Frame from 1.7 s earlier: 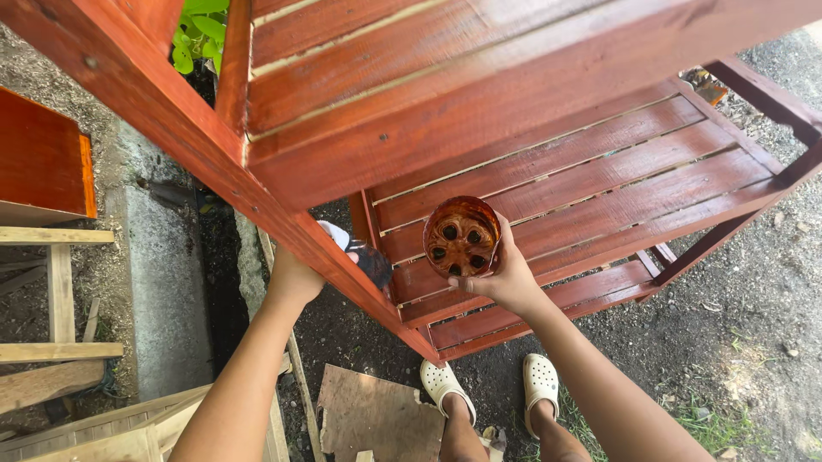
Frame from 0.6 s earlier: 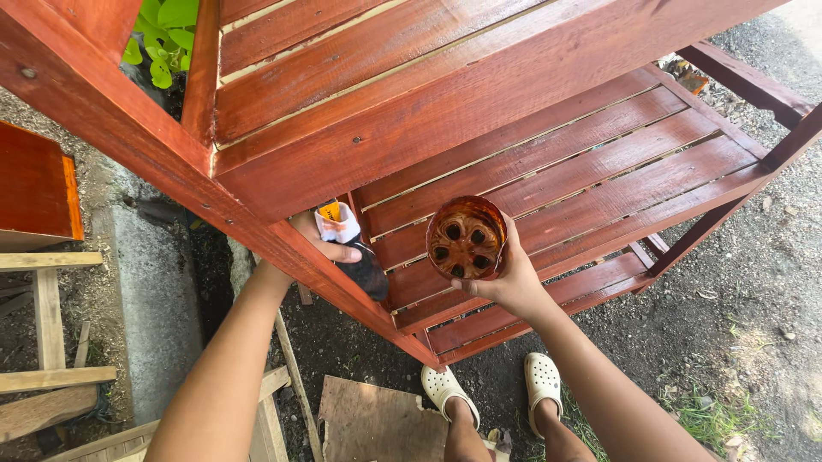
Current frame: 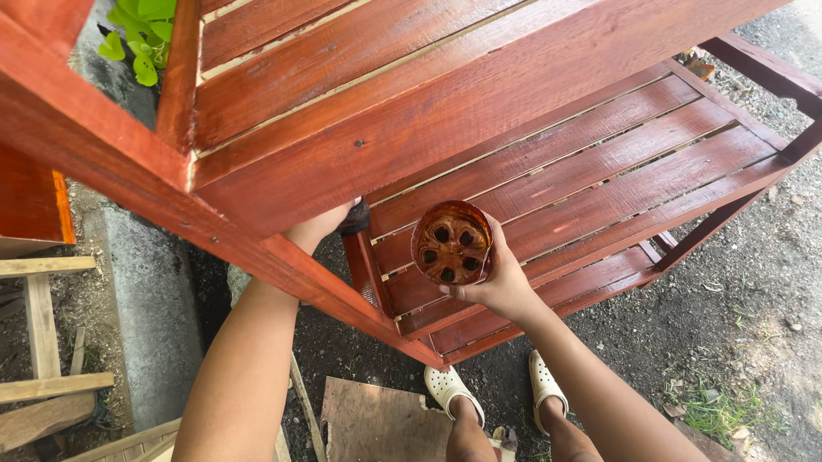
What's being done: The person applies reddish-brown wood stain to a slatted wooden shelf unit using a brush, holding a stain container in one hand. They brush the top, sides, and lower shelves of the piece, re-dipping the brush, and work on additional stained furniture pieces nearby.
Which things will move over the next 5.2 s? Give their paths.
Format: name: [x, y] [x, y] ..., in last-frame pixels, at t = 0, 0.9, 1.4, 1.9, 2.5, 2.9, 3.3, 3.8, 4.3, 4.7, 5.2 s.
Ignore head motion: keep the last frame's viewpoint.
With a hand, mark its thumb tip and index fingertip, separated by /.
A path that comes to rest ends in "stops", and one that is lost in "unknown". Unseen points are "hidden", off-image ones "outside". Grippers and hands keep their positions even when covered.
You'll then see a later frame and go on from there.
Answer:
paintbrush wrapped in black and white cloth: [356, 217] [343, 256] hidden hidden hidden [203, 235] [340, 449] [446, 278] [187, 105] [341, 28] outside
cut plastic bottle stain container: [452, 245] [456, 233] [435, 234] [450, 230] [469, 216] [486, 241] [571, 187] [577, 150] [647, 19] [727, 19] outside
left hand: [358, 193]/[345, 166] [348, 270]/[344, 255] [319, 189]/[306, 174] [307, 182]/[295, 171] [295, 181]/[284, 168] [262, 229]/[240, 219] [363, 391]/[300, 414] [477, 225]/[448, 198] [197, 69]/[164, 77] outside outside
right hand: [442, 290]/[467, 211] [449, 278]/[472, 196] [433, 276]/[451, 198] [442, 272]/[469, 196] [463, 269]/[485, 176] [509, 301]/[481, 179] [590, 282]/[578, 112] [609, 239]/[582, 105] [644, 115]/outside [701, 146]/outside [729, 99]/outside

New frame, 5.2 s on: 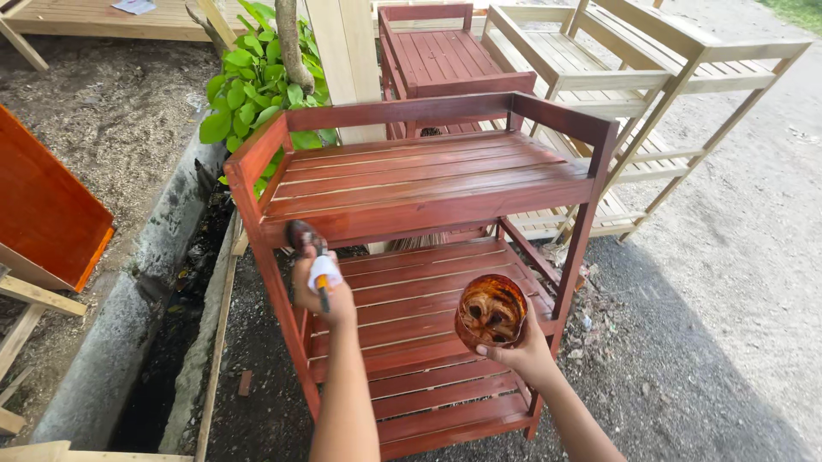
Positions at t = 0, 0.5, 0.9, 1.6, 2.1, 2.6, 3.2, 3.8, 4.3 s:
paintbrush wrapped in black and white cloth: [317, 262] [270, 263] [453, 246] [518, 230] [342, 244] [413, 277] [420, 247] [442, 332] [459, 393]
cut plastic bottle stain container: [492, 314] [525, 288] [566, 285] [629, 294] [593, 283] [540, 283] [559, 287] [579, 322] [596, 369]
left hand: [324, 256]/[319, 251] [276, 254]/[268, 254] [458, 240]/[458, 237] [524, 230]/[527, 218] [349, 236]/[335, 234] [383, 265]/[400, 260] [398, 228]/[419, 230] [417, 313]/[439, 314] [439, 364]/[459, 371]
right hand: [480, 348]/[503, 295] [517, 320]/[534, 267] [558, 314]/[576, 268] [616, 319]/[641, 282] [583, 311]/[603, 267] [536, 313]/[551, 263] [554, 318]/[570, 268] [572, 364]/[590, 299] [587, 418]/[607, 343]

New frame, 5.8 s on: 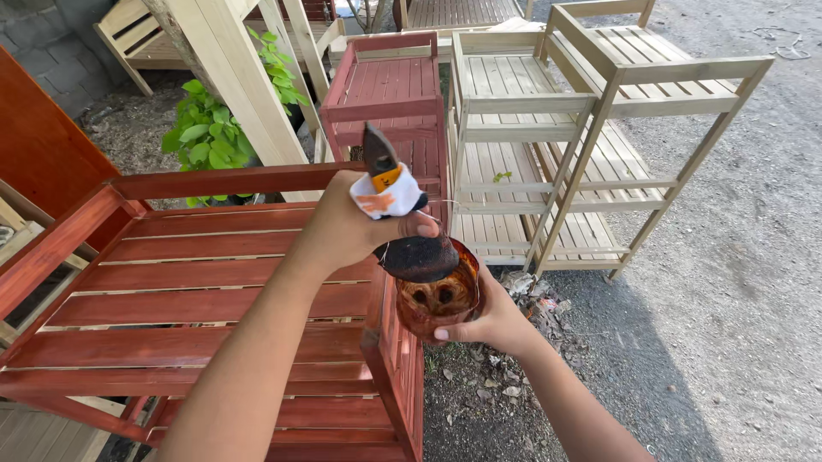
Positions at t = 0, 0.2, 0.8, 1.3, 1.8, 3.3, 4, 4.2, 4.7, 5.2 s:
paintbrush wrapped in black and white cloth: [401, 212] [424, 175] [460, 188] [501, 199] [538, 288] [624, 290] [567, 318] [557, 320] [495, 374] [437, 333]
cut plastic bottle stain container: [439, 295] [449, 256] [449, 232] [487, 215] [519, 298] [604, 272] [537, 302] [521, 324] [485, 324] [484, 318]
left hand: [431, 233]/[415, 213] [449, 208]/[432, 177] [463, 209]/[459, 188] [501, 207]/[502, 200] [541, 289]/[533, 287] [625, 280]/[611, 287] [567, 308]/[554, 313] [562, 319]/[543, 312] [497, 365]/[486, 375] [440, 335]/[427, 326]
right hand: [439, 334]/[446, 252] [455, 291]/[454, 219] [462, 253]/[439, 201] [510, 240]/[460, 202] [551, 309]/[490, 286] [634, 279]/[579, 261] [562, 306]/[516, 294] [551, 330]/[503, 320] [507, 339]/[471, 314] [503, 331]/[472, 310]

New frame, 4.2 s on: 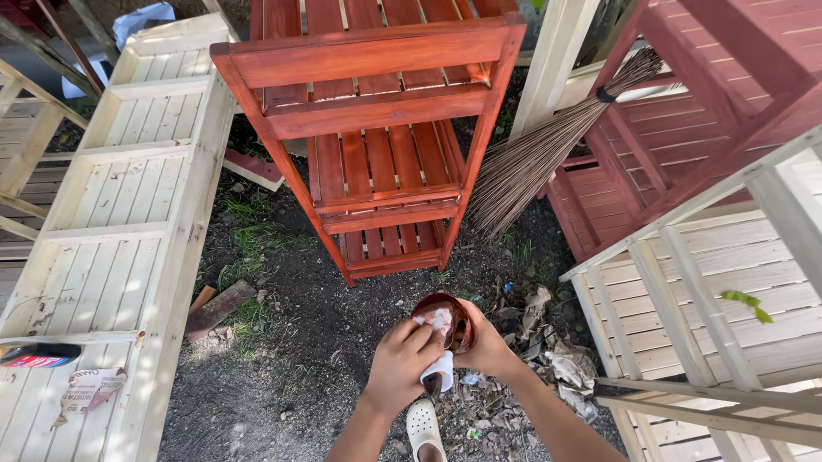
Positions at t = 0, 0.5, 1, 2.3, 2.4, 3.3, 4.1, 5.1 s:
paintbrush wrapped in black and white cloth: [435, 357] [394, 308] [429, 244] [340, 243] [327, 243] [347, 241] [454, 231] [462, 227]
cut plastic bottle stain container: [443, 325] [460, 299] [474, 301] [470, 299] [466, 297] [474, 294] [490, 302] [475, 287]
left hand: [440, 365]/[441, 336] [402, 309]/[392, 299] [429, 248]/[433, 231] [344, 245]/[340, 236] [330, 245]/[327, 235] [347, 238]/[348, 229] [457, 229]/[458, 221] [459, 224]/[462, 220]
right hand: [443, 363]/[445, 303] [445, 325]/[470, 283] [460, 323]/[482, 287] [457, 320]/[475, 284] [455, 320]/[472, 283] [462, 314]/[481, 276] [478, 324]/[499, 284] [464, 309]/[481, 272]

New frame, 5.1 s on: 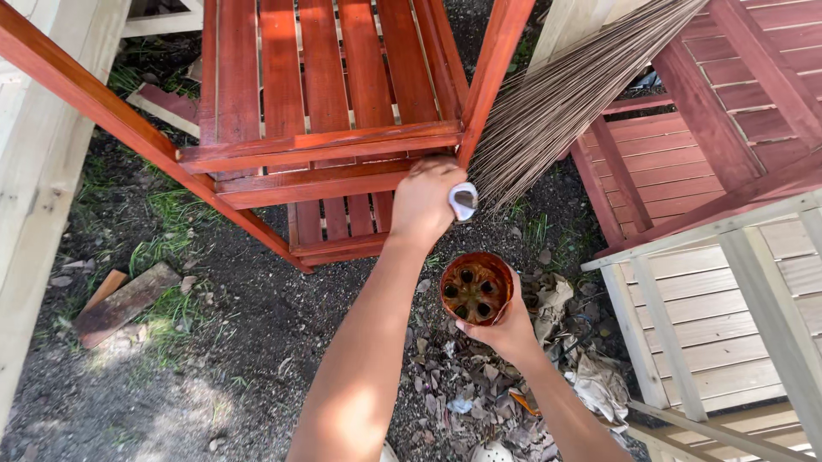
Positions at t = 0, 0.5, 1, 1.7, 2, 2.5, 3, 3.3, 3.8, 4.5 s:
paintbrush wrapped in black and white cloth: [460, 195] [431, 210] [403, 277] [412, 254] [345, 261] [350, 260] [321, 256] [372, 251] [434, 246] [350, 259]
cut plastic bottle stain container: [477, 290] [466, 258] [462, 269] [461, 280] [442, 282] [421, 284] [422, 284] [438, 282] [465, 286] [426, 285]
left hand: [455, 191]/[460, 184] [434, 211]/[438, 198] [400, 289]/[406, 276] [415, 252]/[420, 242] [351, 260]/[350, 248] [354, 262]/[350, 252] [322, 255]/[318, 247] [372, 252]/[370, 245] [433, 246]/[433, 237] [347, 263]/[344, 254]
right hand: [458, 324]/[486, 266] [450, 285]/[474, 239] [445, 289]/[471, 258] [446, 302]/[472, 267] [427, 304]/[451, 267] [409, 308]/[429, 270] [409, 306]/[430, 270] [424, 304]/[447, 269] [450, 306]/[472, 275] [415, 307]/[433, 273]

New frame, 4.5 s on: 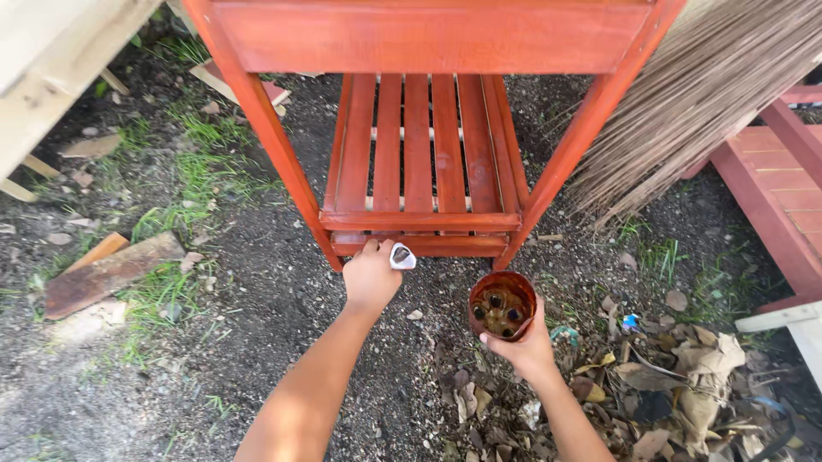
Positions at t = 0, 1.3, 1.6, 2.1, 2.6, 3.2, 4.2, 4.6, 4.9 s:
paintbrush wrapped in black and white cloth: [399, 254] [523, 344] [525, 361] [524, 370] [495, 331] [302, 215] [324, 164] [320, 153] [314, 152]
cut plastic bottle stain container: [501, 307] [514, 277] [517, 293] [515, 304] [484, 286] [465, 260] [465, 271] stops
left hand: [395, 259]/[393, 246] [515, 331]/[525, 321] [521, 352]/[526, 344] [519, 363]/[525, 350] [499, 336]/[504, 314] [330, 222]/[309, 208] [345, 187]/[349, 172] [341, 171]/[343, 158] [333, 176]/[340, 162]
right hand: [483, 337]/[513, 291] [507, 323]/[514, 250] [521, 338]/[516, 272] [523, 348]/[514, 288] [495, 325]/[498, 252] [454, 299]/[479, 236] [458, 314]/[477, 239] stops

